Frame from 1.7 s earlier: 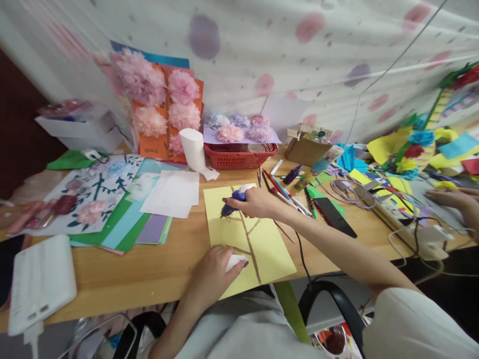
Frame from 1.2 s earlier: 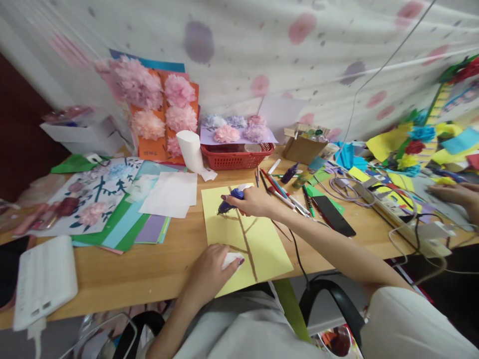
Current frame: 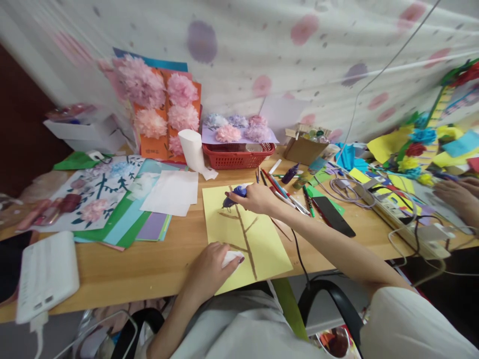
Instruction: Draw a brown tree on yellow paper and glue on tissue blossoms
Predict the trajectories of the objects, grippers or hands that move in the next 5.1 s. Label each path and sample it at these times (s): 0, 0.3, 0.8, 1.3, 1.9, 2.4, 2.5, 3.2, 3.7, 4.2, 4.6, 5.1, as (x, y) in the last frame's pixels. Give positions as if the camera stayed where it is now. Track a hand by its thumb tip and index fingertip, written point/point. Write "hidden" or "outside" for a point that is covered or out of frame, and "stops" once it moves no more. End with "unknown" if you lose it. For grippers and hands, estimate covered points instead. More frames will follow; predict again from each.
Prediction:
right hand: (226, 193)/(243, 204) (223, 193)/(240, 203) (220, 191)/(238, 203) (225, 195)/(244, 207) (227, 196)/(247, 209) (225, 199)/(247, 215) (225, 198)/(247, 215) (221, 199)/(244, 214) (218, 197)/(243, 213) (219, 195)/(242, 206) stops

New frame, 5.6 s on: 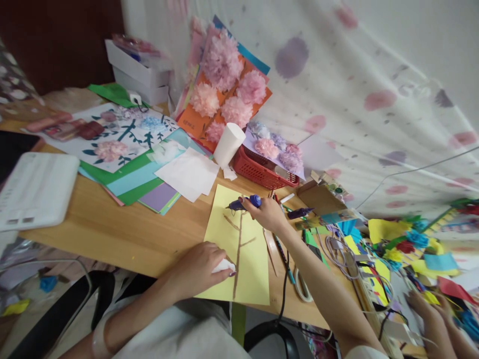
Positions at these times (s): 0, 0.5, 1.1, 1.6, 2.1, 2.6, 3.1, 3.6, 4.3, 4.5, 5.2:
blue hot glue gun: (248, 202) (251, 204) (255, 208) (268, 210) (286, 229) (287, 230) (284, 226) (286, 226) (282, 226) (273, 227) (282, 237)
white tissue blossom: (224, 266) (223, 266) (220, 266) (218, 265) (210, 240) (223, 245) (223, 209) stops
left hand: (230, 269)/(223, 269) (231, 269)/(223, 268) (230, 267)/(219, 271) (228, 264)/(219, 266) (214, 240)/(224, 235) (217, 238)/(235, 246) (229, 210)/(222, 210) (227, 213)/(224, 207) (222, 209)/(233, 213) (226, 204)/(233, 206) (237, 197)/(236, 181)
right hand: (240, 199)/(254, 218) (243, 200)/(259, 218) (244, 204)/(260, 227) (263, 204)/(266, 229) (289, 223)/(276, 238) (291, 224)/(278, 226) (291, 220)/(278, 226) (292, 221)/(281, 225) (288, 221)/(275, 228) (279, 221)/(270, 238) (292, 229)/(275, 250)

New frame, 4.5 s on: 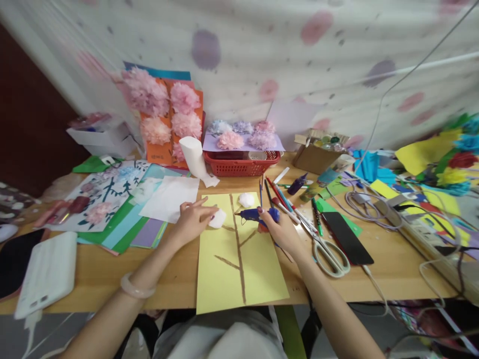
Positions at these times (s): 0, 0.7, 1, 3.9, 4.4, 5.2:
blue hot glue gun: (259, 215) (271, 222) (306, 230) (405, 251) stops
left hand: (210, 213)/(219, 212) (225, 199)/(218, 185) (222, 199)/(217, 186) (228, 202)/(219, 188) (233, 199)/(230, 186) (227, 185)/(217, 173)
right hand: (260, 207)/(264, 227) (278, 210)/(271, 238) (314, 215)/(299, 244) unknown

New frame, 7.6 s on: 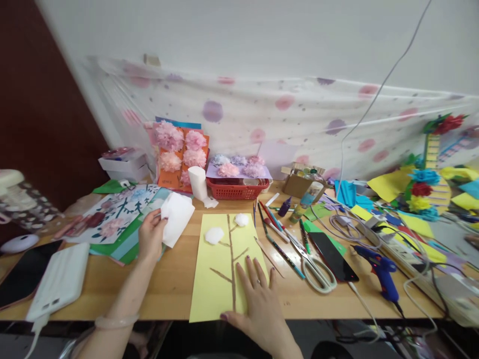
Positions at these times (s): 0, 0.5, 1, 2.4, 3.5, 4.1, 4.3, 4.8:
stack of white tissue sheets: (176, 216) (176, 213) hidden (222, 269) (227, 276) stops
yellow paper with brown tree drawing: (231, 262) (225, 257) (224, 246) stops
right hand: (225, 314)/(237, 264) (208, 339)/(220, 271) (270, 256)/(271, 260) (242, 259)/(239, 254) (260, 266)/(238, 253) (235, 255)/(221, 265) (240, 251)/(225, 263) (229, 265)/(229, 250)

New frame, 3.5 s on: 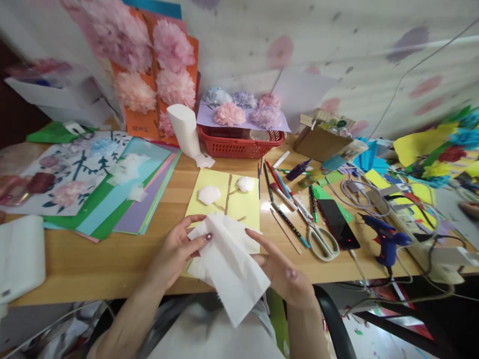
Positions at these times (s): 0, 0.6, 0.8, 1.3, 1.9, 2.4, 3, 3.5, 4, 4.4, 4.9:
left hand: (216, 235)/(206, 220) (227, 234)/(223, 223) (219, 228)/(220, 226) (232, 229)/(229, 237) (209, 240)/(210, 235) (213, 227)/(220, 221) (213, 224)/(220, 224) (209, 237)/(218, 238) (208, 251)/(224, 244) (208, 251)/(223, 244) (209, 248)/(225, 238)
right hand: (280, 266)/(243, 233) (241, 240)/(221, 246) (247, 233)/(226, 240) (234, 255)/(232, 229) (254, 253)/(246, 235) (241, 238)/(238, 247) (224, 263)/(217, 243) (233, 256)/(224, 243) (245, 234)/(243, 228) (244, 233)/(238, 227) (241, 228)/(234, 221)

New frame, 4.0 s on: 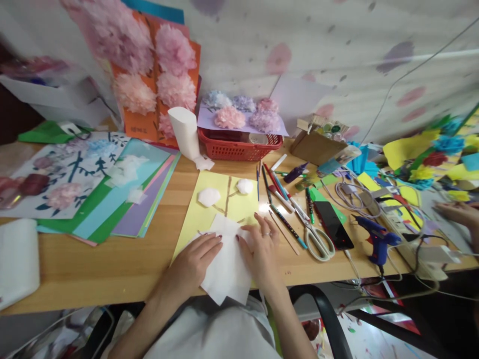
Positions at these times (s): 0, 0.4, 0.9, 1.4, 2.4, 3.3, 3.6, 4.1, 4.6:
left hand: (209, 253)/(224, 246) (209, 253)/(224, 246) (210, 251)/(226, 240) (211, 246)/(222, 231) (216, 240)/(222, 238) (214, 245)/(227, 237) (209, 244)/(225, 233) (210, 246)/(228, 241) (212, 247)/(228, 245)
right hand: (245, 236)/(243, 230) (245, 235)/(239, 229) (241, 230)/(234, 223) (233, 234)/(223, 230) (237, 229)/(234, 230) (227, 239)/(223, 227) (228, 254)/(221, 234) (244, 250)/(236, 244) (232, 254)/(219, 252)

